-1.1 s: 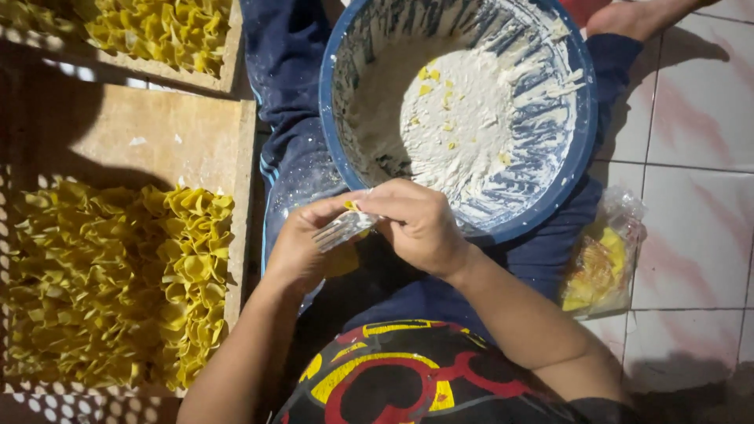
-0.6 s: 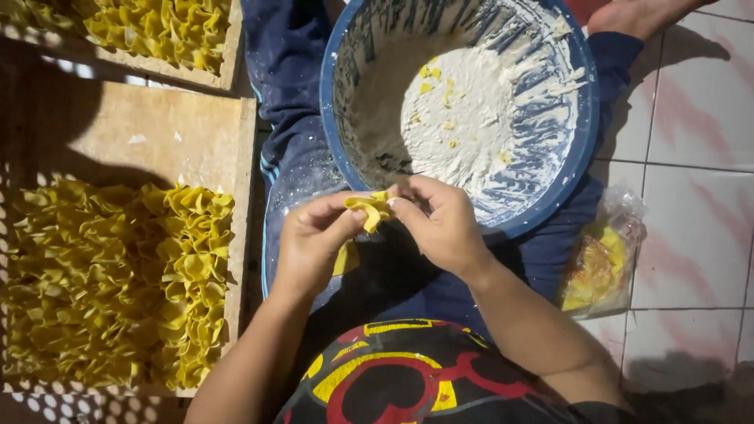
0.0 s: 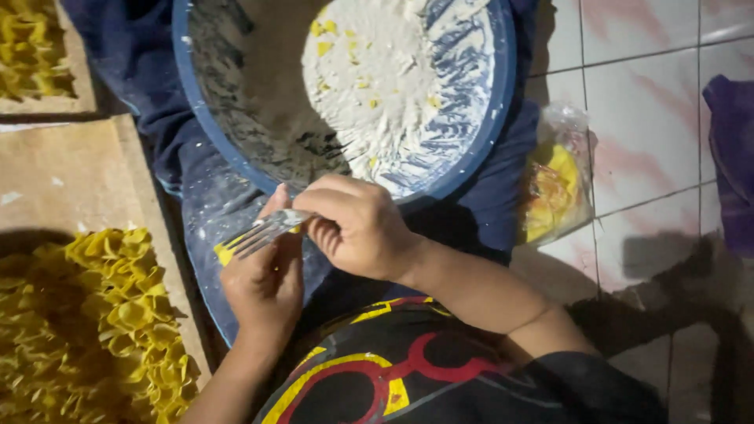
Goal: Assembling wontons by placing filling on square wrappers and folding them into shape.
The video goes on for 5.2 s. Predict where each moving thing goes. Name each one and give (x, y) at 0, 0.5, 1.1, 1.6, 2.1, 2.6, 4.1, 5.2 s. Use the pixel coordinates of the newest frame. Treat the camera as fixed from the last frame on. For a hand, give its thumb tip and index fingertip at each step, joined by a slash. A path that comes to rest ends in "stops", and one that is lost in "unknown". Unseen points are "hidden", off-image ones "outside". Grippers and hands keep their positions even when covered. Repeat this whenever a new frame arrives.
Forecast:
metal fork: (280, 224) (336, 158) (326, 167) (326, 166) (312, 165) (371, 141) (262, 224) (260, 259)
folded yellow wonton: (245, 243) (174, 245) hidden hidden hidden hidden hidden hidden
square yellow wonton wrapper: (282, 263) (282, 263) (282, 263) (282, 263) (282, 263) (276, 257) (209, 275) (244, 249)
left hand: (290, 231)/(298, 221) (194, 243)/(175, 233) outside outside (55, 271)/(32, 257) (299, 282)/(303, 280) (180, 287)/(185, 282) (247, 276)/(243, 274)
right hand: (309, 210)/(286, 208) (357, 170)/(342, 158) (337, 174)/(327, 161) (336, 176)/(327, 163) (331, 174)/(317, 162) (384, 150)/(376, 141) (270, 253)/(261, 220) (245, 271)/(244, 276)

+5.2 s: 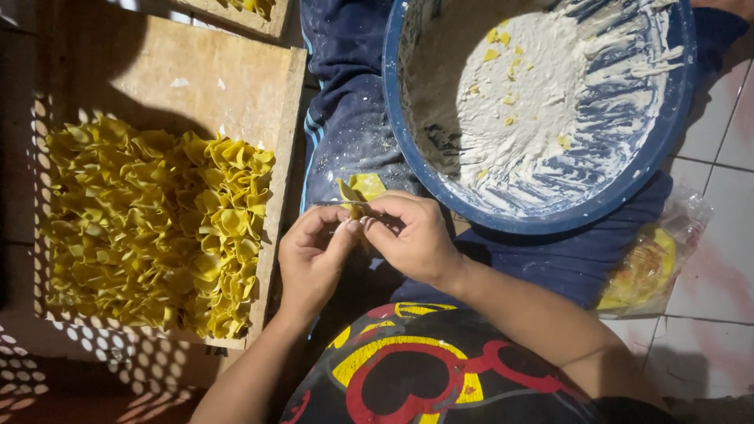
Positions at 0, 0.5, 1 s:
metal fork: (379, 214) (393, 182) (395, 188)
square yellow wonton wrapper: (352, 203) (296, 218) (350, 200)
left hand: (358, 225)/(355, 222) (262, 221)/(263, 218) (357, 216)/(356, 215)
right hand: (362, 219)/(360, 224) (393, 200)/(397, 211) (392, 204)/(388, 190)

